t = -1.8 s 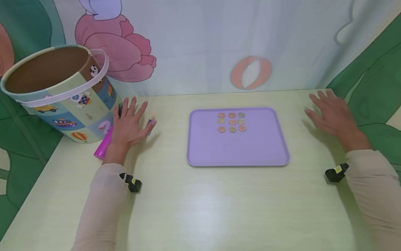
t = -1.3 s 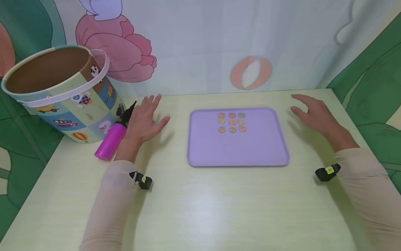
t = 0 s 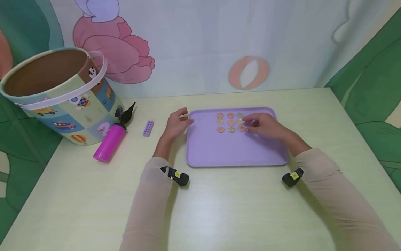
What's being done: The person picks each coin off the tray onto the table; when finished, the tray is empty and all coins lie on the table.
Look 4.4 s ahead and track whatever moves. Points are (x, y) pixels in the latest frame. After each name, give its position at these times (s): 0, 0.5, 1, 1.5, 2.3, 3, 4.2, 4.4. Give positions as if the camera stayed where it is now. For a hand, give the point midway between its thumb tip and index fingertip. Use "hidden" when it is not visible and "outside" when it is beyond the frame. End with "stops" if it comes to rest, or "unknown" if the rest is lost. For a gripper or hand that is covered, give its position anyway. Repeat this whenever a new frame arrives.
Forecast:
copper coin: (241, 129) (240, 129) (240, 129) (240, 128) (243, 128) (244, 129) (253, 122) (257, 119)
right hand: (241, 126) (239, 128) (238, 128) (238, 128) (239, 130) (239, 130) (249, 122) (253, 119)

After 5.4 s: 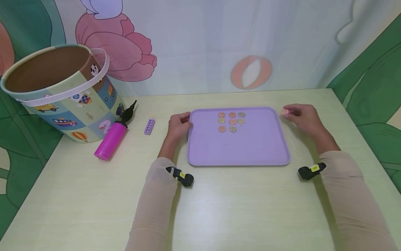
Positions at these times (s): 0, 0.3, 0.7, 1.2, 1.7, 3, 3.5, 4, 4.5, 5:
right hand: (277, 113) (281, 114) (281, 114) (280, 114) (280, 114) (280, 112) (279, 112) (269, 111) (260, 112) (249, 114)

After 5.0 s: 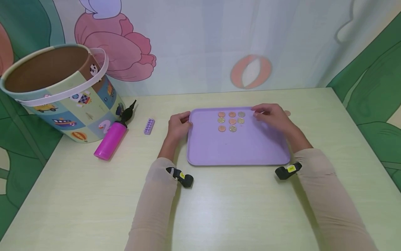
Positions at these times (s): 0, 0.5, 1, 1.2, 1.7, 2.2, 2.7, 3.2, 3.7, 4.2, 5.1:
right hand: (249, 113) (243, 117) (239, 121) stops

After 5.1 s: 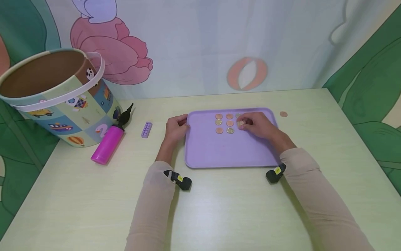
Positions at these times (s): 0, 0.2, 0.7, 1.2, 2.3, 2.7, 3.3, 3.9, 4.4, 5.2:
gold coin: (241, 123) (241, 123) (247, 117) (257, 114) (298, 112) (296, 114) stops
right hand: (236, 125) (237, 124) (242, 118) (253, 115) (291, 113) stops

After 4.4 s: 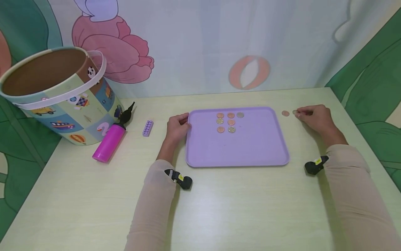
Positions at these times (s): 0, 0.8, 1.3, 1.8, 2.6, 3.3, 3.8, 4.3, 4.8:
right hand: (290, 113) (291, 112) (273, 116) (252, 114) (238, 115) stops

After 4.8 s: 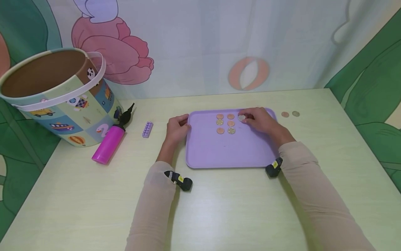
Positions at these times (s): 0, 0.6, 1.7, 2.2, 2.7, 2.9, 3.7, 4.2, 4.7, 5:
silver coin: (242, 118) (242, 116) (253, 109) (266, 105) (282, 105) (292, 106) (311, 112) (309, 113) (306, 113) (306, 113)
right hand: (238, 119) (239, 117) (248, 111) (260, 108) (275, 106) (283, 107) (301, 112) stops

